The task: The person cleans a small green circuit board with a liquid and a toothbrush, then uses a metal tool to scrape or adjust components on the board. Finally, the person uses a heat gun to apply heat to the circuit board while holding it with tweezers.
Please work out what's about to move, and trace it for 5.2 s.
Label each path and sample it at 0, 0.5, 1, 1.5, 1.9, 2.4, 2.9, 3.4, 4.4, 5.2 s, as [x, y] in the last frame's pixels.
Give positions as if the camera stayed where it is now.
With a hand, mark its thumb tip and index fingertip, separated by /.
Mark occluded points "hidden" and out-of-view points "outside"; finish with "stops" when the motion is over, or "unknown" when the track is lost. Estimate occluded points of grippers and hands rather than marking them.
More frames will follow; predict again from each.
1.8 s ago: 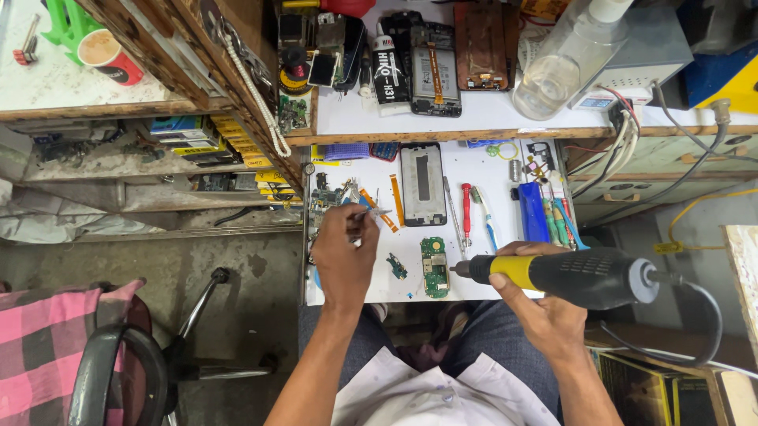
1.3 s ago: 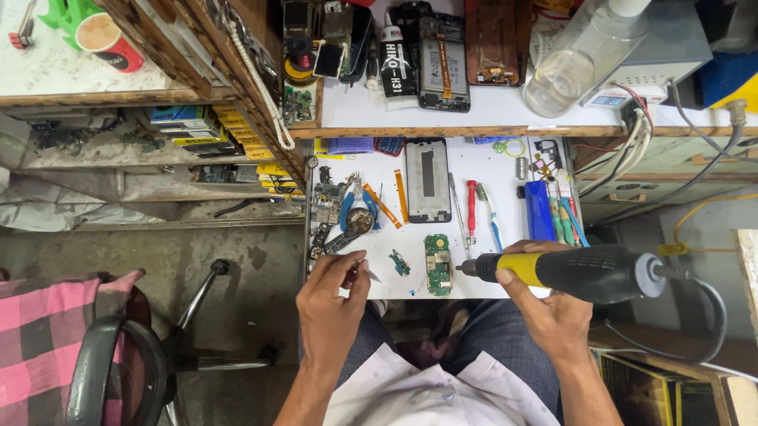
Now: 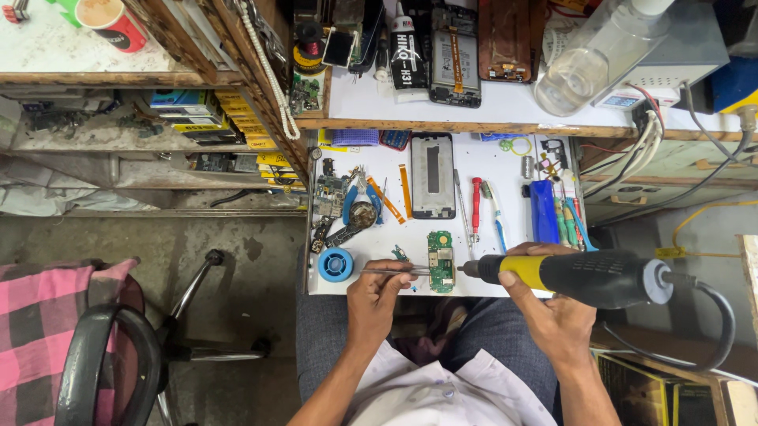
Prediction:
black and yellow heat gun: [568, 277] [575, 280] [576, 274] [574, 273] [569, 273] [571, 275] [562, 266] [555, 258] stops
right hand: [505, 276]/[532, 251] [508, 276]/[537, 251] [508, 272]/[537, 249] [506, 272]/[535, 246] [504, 272]/[531, 247] [502, 274]/[529, 249] [495, 266]/[523, 241] [492, 263]/[517, 239] stops

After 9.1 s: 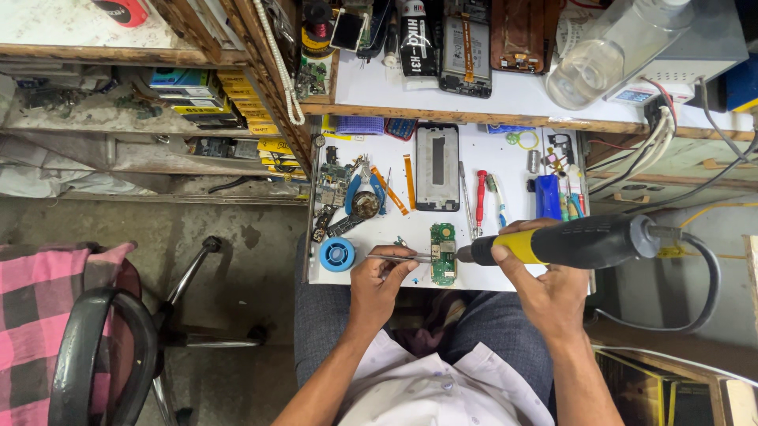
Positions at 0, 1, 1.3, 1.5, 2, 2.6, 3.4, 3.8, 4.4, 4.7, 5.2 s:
black and yellow heat gun: [559, 245] [565, 247] [566, 247] [563, 248] [558, 261] [564, 261] [562, 257] [560, 254] [555, 251] [549, 250] [547, 249]

